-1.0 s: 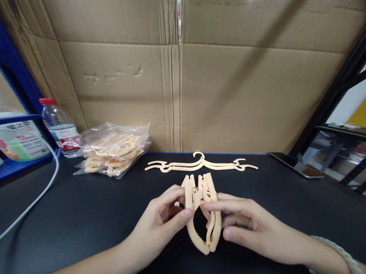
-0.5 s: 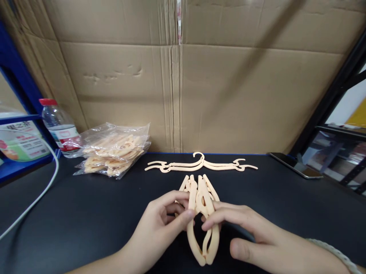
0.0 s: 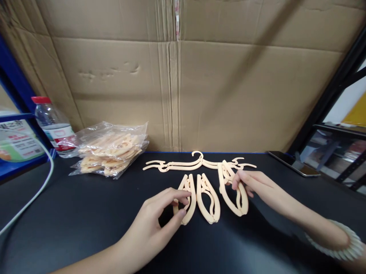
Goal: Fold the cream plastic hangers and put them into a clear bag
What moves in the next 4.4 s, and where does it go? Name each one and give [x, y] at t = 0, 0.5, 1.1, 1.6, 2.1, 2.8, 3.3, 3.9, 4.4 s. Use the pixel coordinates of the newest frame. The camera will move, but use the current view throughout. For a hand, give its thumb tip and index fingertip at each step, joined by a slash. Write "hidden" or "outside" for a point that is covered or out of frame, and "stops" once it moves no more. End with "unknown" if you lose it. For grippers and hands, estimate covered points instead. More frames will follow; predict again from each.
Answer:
cream plastic folding hanger: [233, 189] [230, 200] [223, 192] [219, 197] stops
cream plastic folding hanger: [201, 164] [201, 164] [201, 164] [201, 164] [202, 166] [211, 148] [197, 160] [198, 163] [195, 160]
cream plastic folding hanger: [208, 198] [206, 198] [202, 196] [196, 196] stops
cream plastic folding hanger: [185, 199] [183, 197] [179, 195] [175, 196] stops
left hand: [184, 209]/[193, 199] [195, 265]/[212, 223] [191, 251]/[206, 222] [181, 211]/[191, 193] [174, 189]/[176, 187] [167, 182]/[169, 173] [172, 186]/[174, 176] stops
right hand: [235, 171]/[234, 191] [228, 192]/[230, 198] [228, 220]/[211, 195] [232, 181]/[224, 168] [232, 173]/[229, 173] [242, 163]/[237, 162] [237, 174]/[225, 167] [250, 168]/[236, 165] [238, 171]/[233, 158]

